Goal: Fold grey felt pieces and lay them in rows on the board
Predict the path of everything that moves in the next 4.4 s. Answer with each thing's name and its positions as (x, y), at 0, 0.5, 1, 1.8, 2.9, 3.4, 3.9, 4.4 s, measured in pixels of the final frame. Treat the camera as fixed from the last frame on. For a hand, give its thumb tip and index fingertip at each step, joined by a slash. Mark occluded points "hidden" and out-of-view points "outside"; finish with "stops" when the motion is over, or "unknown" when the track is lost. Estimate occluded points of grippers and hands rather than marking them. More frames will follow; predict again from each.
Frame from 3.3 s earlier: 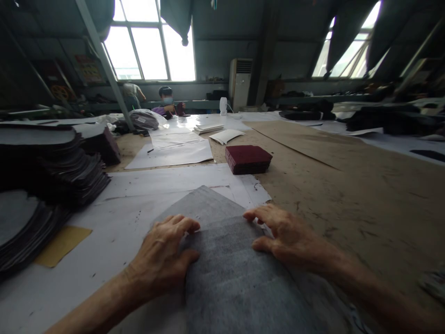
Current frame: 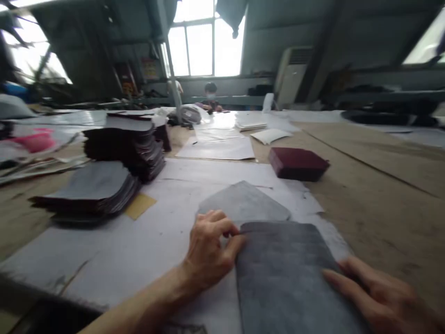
stack of grey felt pieces: (289, 280) (295, 283) (293, 282) (293, 278) (303, 313) (294, 292) (308, 306) (381, 318)
left hand: (246, 236)/(243, 243) (246, 238)/(235, 246) (241, 244)/(236, 250) (246, 241)/(235, 252) outside unknown

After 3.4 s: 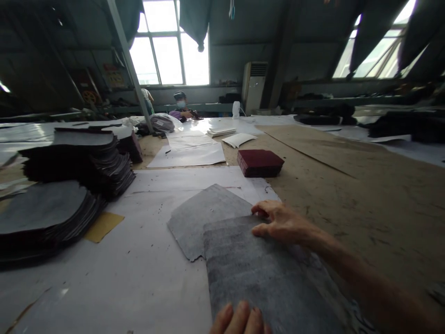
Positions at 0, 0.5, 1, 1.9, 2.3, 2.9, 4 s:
stack of grey felt pieces: (254, 276) (259, 284) (301, 275) (308, 248) (309, 247) (309, 246) (307, 242)
right hand: (256, 230)/(251, 216) (278, 267)/(265, 249) (321, 247)/(309, 224) (334, 254)/(326, 245) (333, 254)/(336, 248) (332, 253)/(341, 250) (351, 247)/(362, 262)

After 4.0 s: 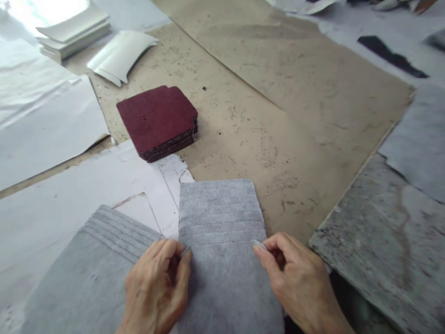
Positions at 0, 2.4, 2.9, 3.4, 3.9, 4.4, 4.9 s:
stack of grey felt pieces: (224, 260) (220, 236) (332, 224) outside (430, 194) (424, 190) (443, 199)
right hand: (263, 243)/(269, 256) (268, 250)/(262, 243) unknown

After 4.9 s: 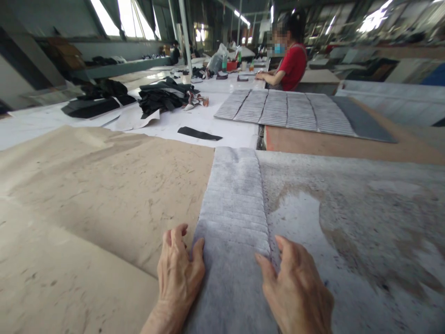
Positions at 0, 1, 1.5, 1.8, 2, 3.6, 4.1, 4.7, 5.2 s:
stack of grey felt pieces: (229, 274) outside stops
left hand: (195, 238)/(188, 229) (230, 317)/(219, 259) unknown

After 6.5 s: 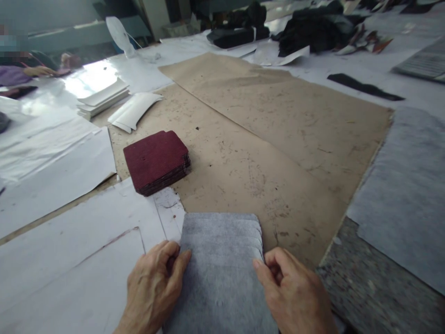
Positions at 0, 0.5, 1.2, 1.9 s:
left hand: (186, 251)/(176, 268) (188, 251)/(188, 230) (184, 242)/(176, 259) (213, 320)/(196, 260)
right hand: (258, 256)/(266, 272) (263, 246)/(260, 230) (254, 244)/(269, 267) (234, 314)/(240, 265)

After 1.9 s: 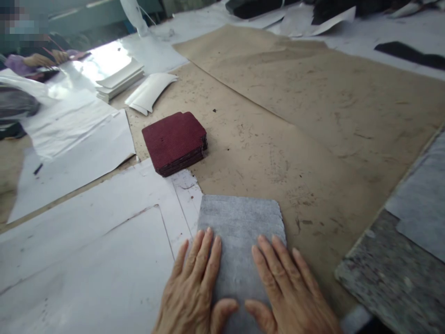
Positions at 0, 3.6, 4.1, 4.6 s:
stack of grey felt pieces: (238, 260) outside outside outside
left hand: (231, 294)/(215, 239) (430, 209)/(395, 219) (427, 210)/(396, 219) outside/(428, 181)

